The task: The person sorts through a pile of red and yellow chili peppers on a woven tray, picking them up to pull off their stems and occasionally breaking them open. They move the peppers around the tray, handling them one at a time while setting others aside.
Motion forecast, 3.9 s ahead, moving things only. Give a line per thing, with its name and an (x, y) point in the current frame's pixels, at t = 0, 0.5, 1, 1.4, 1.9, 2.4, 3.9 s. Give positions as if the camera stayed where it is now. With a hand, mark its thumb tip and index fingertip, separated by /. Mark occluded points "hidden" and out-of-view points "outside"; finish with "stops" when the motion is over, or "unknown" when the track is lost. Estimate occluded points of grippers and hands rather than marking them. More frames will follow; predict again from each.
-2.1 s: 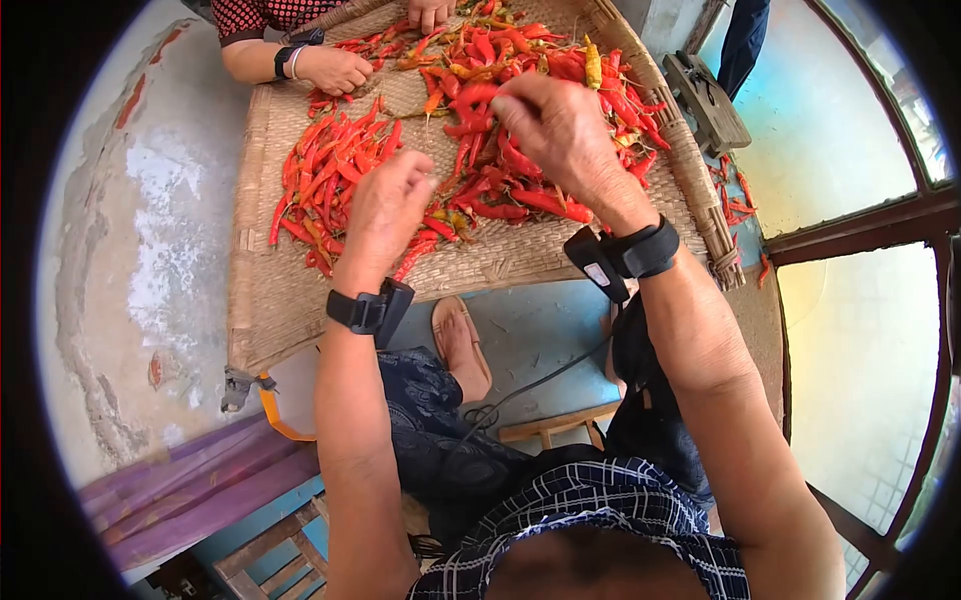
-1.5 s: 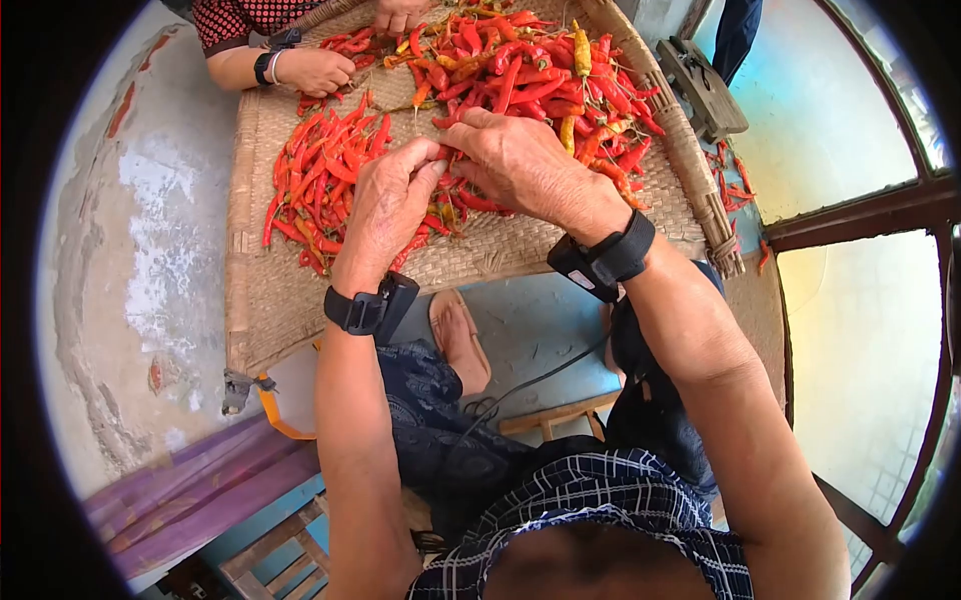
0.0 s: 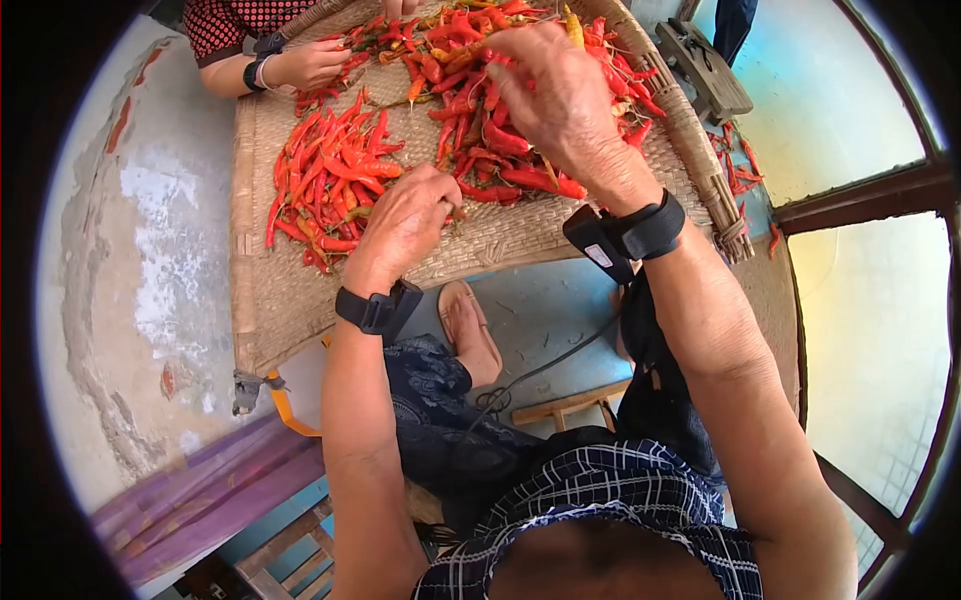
yellow-green chili pepper: (438, 190) (429, 165) (419, 137) (463, 134) stops
left hand: (437, 214)/(452, 198) (443, 207)/(449, 193) (384, 132)/(394, 122) (432, 180)/(433, 166) (410, 137)/(407, 132) (419, 174)/(420, 163) (432, 138)/(431, 134)
right hand: (495, 67)/(496, 43) (472, 106)/(473, 88) (441, 161)/(442, 148) (475, 90)/(477, 70) (445, 140)/(456, 140) (494, 74)/(496, 49) (466, 132)/(472, 127)

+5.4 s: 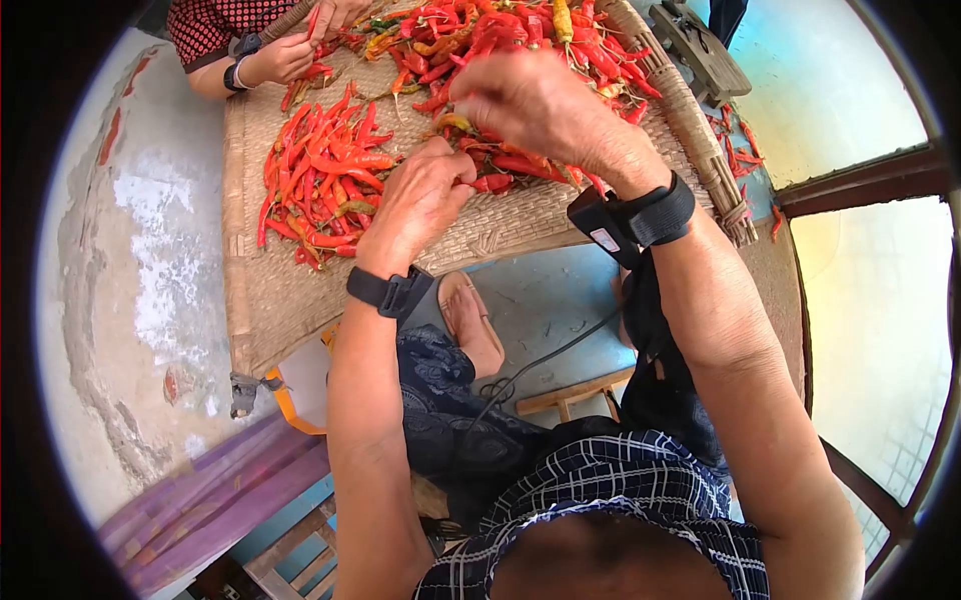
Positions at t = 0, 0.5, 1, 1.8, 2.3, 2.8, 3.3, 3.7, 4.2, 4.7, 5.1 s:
slim red chili pepper: (431, 197) (431, 197) (427, 192) (421, 185) (415, 169) (413, 146) hidden hidden hidden hidden hidden
orange chili pepper: hidden hidden hidden hidden hidden hidden hidden hidden hidden (418, 143) (372, 142)
left hand: (459, 190)/(461, 175) (417, 182)/(416, 157) (435, 159)/(433, 154) (411, 196)/(408, 186) (419, 175)/(418, 161) (418, 152)/(419, 147) (437, 200)/(429, 192) (385, 136)/(393, 143) (378, 170)/(382, 144) (418, 152)/(421, 132) (358, 131)/(367, 121)
right hand: (460, 108)/(465, 97) (478, 95)/(485, 87) (457, 156)/(468, 145) (430, 160)/(433, 148) (459, 131)/(466, 121) (430, 150)/(451, 125) (526, 34)/(549, 36) (417, 160)/(422, 131) (510, 28)/outside (463, 83)/(464, 61) (404, 180)/(400, 157)

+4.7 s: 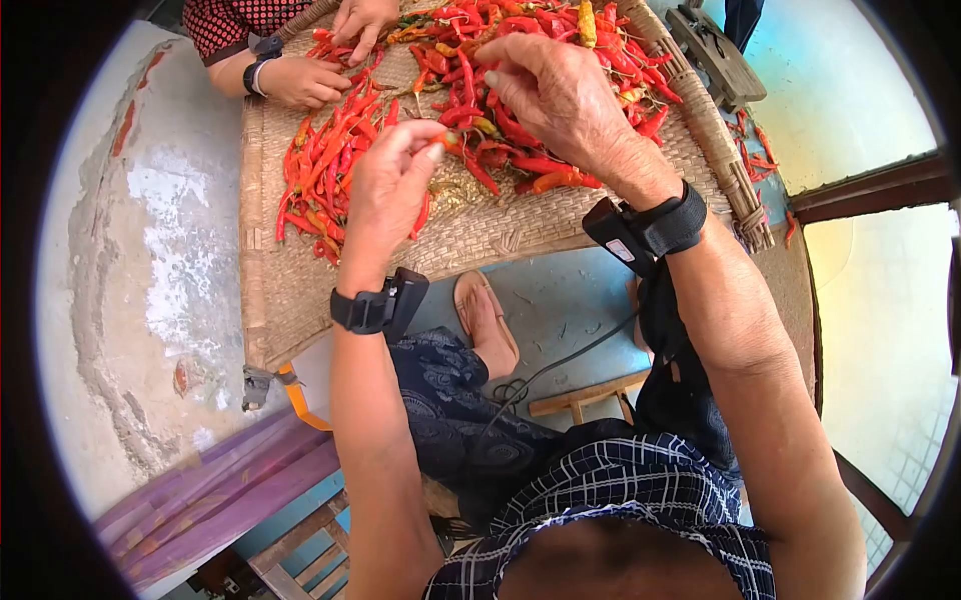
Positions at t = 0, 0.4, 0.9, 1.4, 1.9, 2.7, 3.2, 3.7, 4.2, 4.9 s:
orange chili pepper: (444, 139) (400, 137) (458, 76) (513, 31) stops
long red chili pepper: hidden hidden hidden hidden hidden (472, 50) (414, 112) hidden hidden hidden
left hand: (442, 149)/(445, 130) (383, 126)/(392, 117) (409, 157)/(408, 142) (419, 154)/(414, 143) (395, 135)/(405, 124) (484, 137)/(478, 122) (456, 130)/(452, 118) (418, 177)/(422, 160) (386, 148)/(377, 141) (392, 139)/(400, 138)
right hand: (490, 82)/(490, 61) (429, 176)/(424, 154) (535, 31)/outside (487, 94)/(479, 74) (449, 171)/(441, 152) (474, 86)/(489, 92) (458, 146)/(466, 137) (535, 28)/outside (465, 109)/(484, 107) (433, 177)/(440, 156)

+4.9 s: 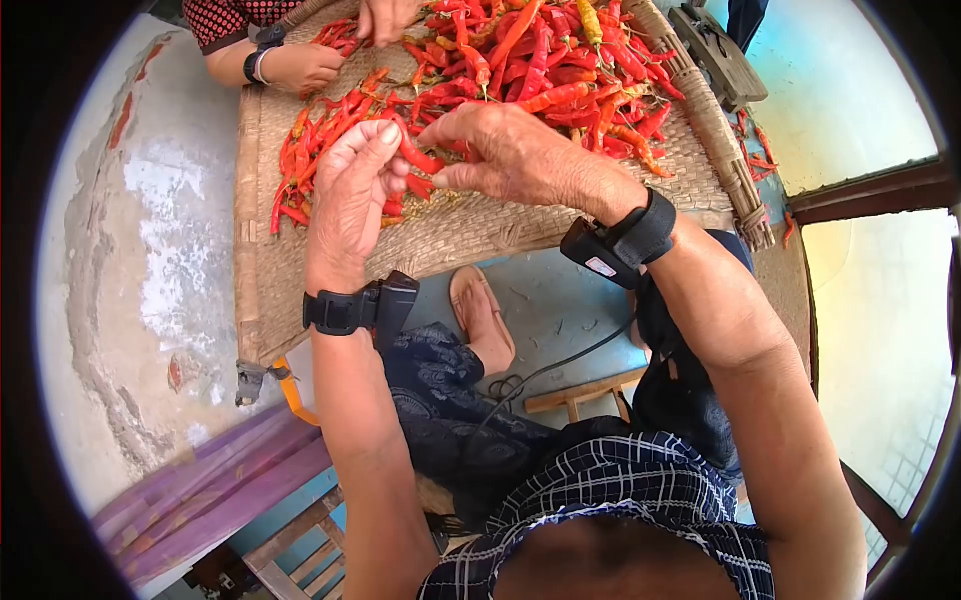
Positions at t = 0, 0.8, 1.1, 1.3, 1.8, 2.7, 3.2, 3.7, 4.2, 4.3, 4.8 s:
red chili pepper: hidden hidden (389, 123) (400, 131) (501, 1) hidden hidden hidden hidden hidden hidden
dark red chili with blackened tip: hidden hidden hidden hidden hidden hidden (433, 172) (453, 179) (500, 203) stops
shriveled olive-green chili pepper: hidden hidden hidden hidden (454, 163) (454, 163) (418, 136) (430, 133) (471, 110) (473, 116) (500, 72)
broad red chili pepper: hidden hidden hidden hidden hidden hidden (374, 105) (386, 108) (461, 96) (462, 94) hidden
left hand: (392, 130)/(400, 129) (402, 195)/(416, 170) (376, 132)/(381, 118) (374, 129)/(387, 110) (360, 127)/(366, 114) (407, 156)/(417, 128) (410, 138)/(418, 131) (426, 133)/(430, 132) (454, 144)/(455, 125) (459, 143)/(459, 126) (464, 145)/(462, 136)
right hand: (433, 169)/(441, 148) (485, 81)/(501, 77) (461, 124)/(462, 109) (437, 161)/(430, 134) (503, 42)/(517, 40) (496, 58)/(502, 48) (482, 93)/(488, 87) (443, 163)/(455, 135) (499, 69)/(502, 68) (501, 63)/(504, 61) (558, 0)/outside

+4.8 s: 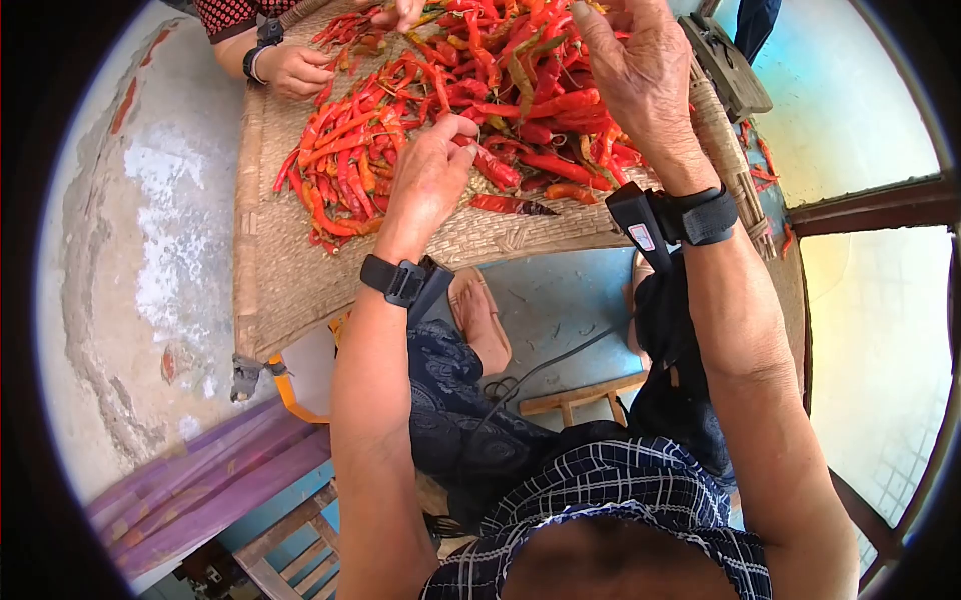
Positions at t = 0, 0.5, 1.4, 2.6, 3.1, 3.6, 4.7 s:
glossy red chili pepper: hidden hidden hidden (441, 128) (446, 151) outside hidden
glossy red chili pepper: hidden hidden hidden (430, 148) (427, 169) (431, 156) hidden
orange-red chili pepper: hidden hidden hidden (373, 135) (385, 136) (390, 134) (441, 83)
left hand: (474, 145)/(472, 136) (432, 125)/(440, 114) (400, 162)/(396, 136) (407, 123)/(413, 113) (412, 152)/(410, 125) (407, 143)/(404, 124) (414, 93)/(423, 88)
right hand: (582, 7)/outside (478, 136)/(481, 128) (500, 79)/(497, 67) (460, 147)/(458, 110) (457, 175)/(467, 165) (521, 27)/(524, 24) (459, 112)/(471, 120)

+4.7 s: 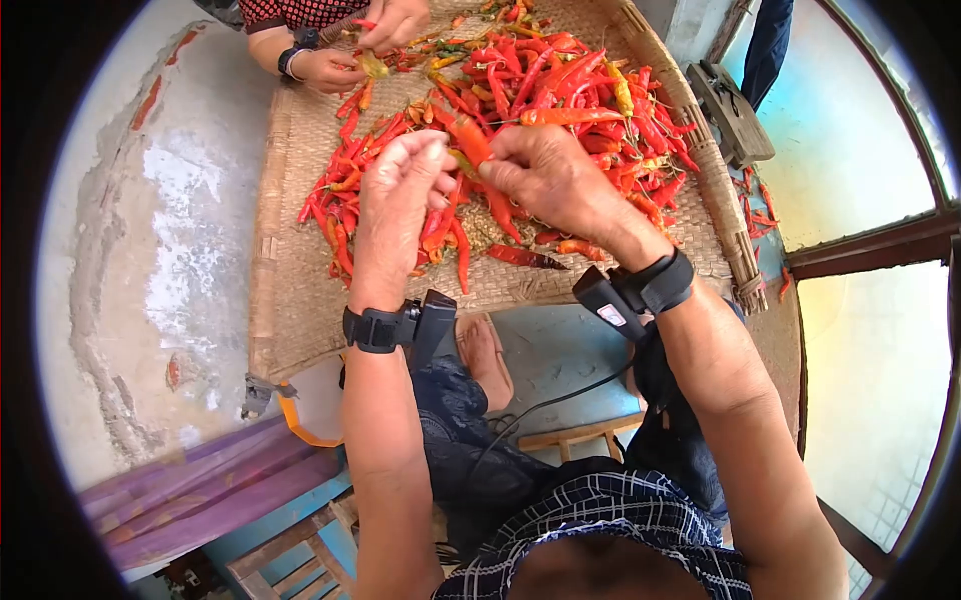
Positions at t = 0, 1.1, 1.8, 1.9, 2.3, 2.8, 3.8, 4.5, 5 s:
yellowish green chili pepper: hidden (469, 165) (491, 185) (499, 175) (506, 111) stops
left hand: (445, 148)/(451, 141) (466, 181)/(466, 153) (480, 204)/(482, 193) (464, 196)/(463, 186) (453, 205)/(442, 188) (468, 199)/(463, 188) (436, 153)/(432, 143) (465, 191)/(460, 169) (417, 172)/(406, 155)
right hand: (485, 170)/(495, 177) (516, 150)/(512, 143) (491, 210)/(501, 194) (486, 198)/(499, 188) (566, 78)/(590, 50) (484, 196)/(481, 181) (466, 192)/(476, 184) (525, 109)/(539, 81) (524, 120)/(526, 121)

